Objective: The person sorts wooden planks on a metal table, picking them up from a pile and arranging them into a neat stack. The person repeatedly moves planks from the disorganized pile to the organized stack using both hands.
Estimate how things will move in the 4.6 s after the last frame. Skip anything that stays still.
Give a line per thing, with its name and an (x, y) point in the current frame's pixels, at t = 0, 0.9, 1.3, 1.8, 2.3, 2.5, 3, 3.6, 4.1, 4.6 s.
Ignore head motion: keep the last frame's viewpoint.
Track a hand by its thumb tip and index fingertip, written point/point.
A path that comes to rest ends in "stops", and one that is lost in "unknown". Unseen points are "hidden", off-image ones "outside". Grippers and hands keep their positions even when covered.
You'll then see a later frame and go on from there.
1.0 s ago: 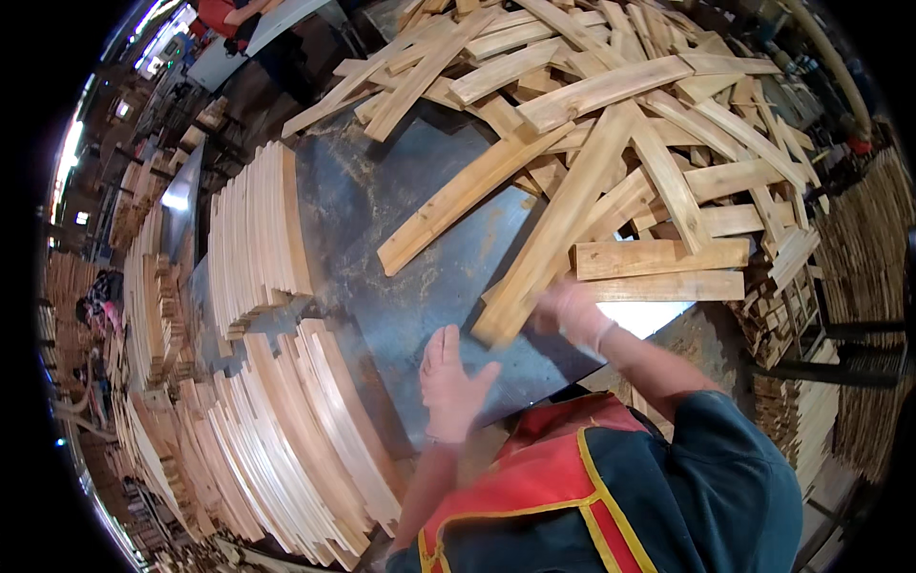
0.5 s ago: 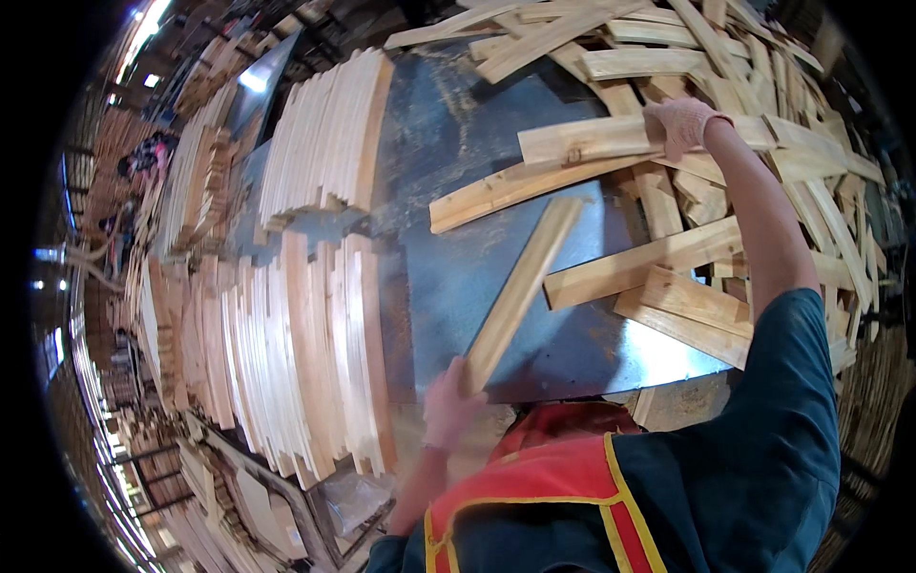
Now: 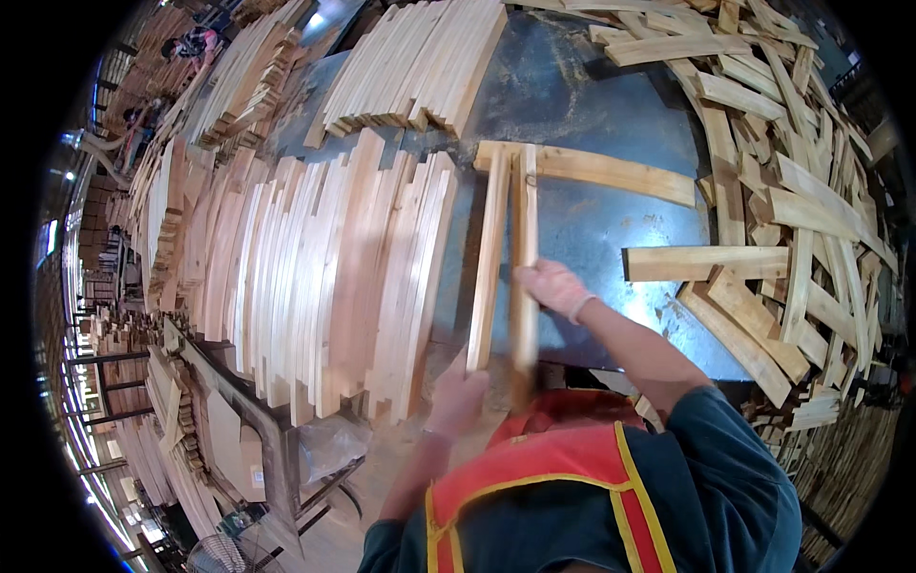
long pale wooden plank: (488, 258) (435, 281) (435, 281) (435, 281) hidden hidden hidden hidden hidden hidden
pale knotted wooden plank: (525, 265) (449, 282) (449, 282) (449, 282) hidden hidden hidden hidden hidden hidden
tan wooden plank: (707, 264) (633, 305) (581, 296) (487, 272) (462, 284) hidden hidden hidden hidden hidden
light yellowish wooden plank: (816, 216) (768, 214) (743, 231) (626, 229) (624, 215) (626, 212) (602, 229) (485, 281) (469, 273) hidden
pinkish tan wooden plank: (726, 179) (726, 179) (726, 179) (726, 179) (726, 179) (726, 179) (726, 179) (726, 179) (719, 185) (690, 240)
golden wooden plank: (757, 322) (757, 322) (757, 322) (757, 322) (757, 322) (755, 358) (753, 363) (517, 288) hidden hidden
light tan wooden plank: (736, 345) (736, 345) (736, 345) (736, 345) (739, 359) (729, 358) (709, 350) (502, 285) hidden hidden
left hand: (487, 371)/(467, 341) (543, 352)/(537, 297) (507, 377)/(494, 338) (476, 374)/(473, 348) (492, 353)/(480, 308) (538, 314)/(533, 262) (571, 306)/(563, 279) (493, 378)/(475, 345) (480, 356)/(460, 314) (582, 319)/(556, 270)
right hand: (521, 278)/(528, 268) (711, 245)/(710, 182) (722, 256)/(718, 205) (648, 237)/(664, 209) (749, 359)/(750, 358) (747, 371)/(762, 370) (703, 371)/(713, 327) (507, 271)/(508, 265) (626, 232)/(646, 210) (810, 298)/(820, 296)

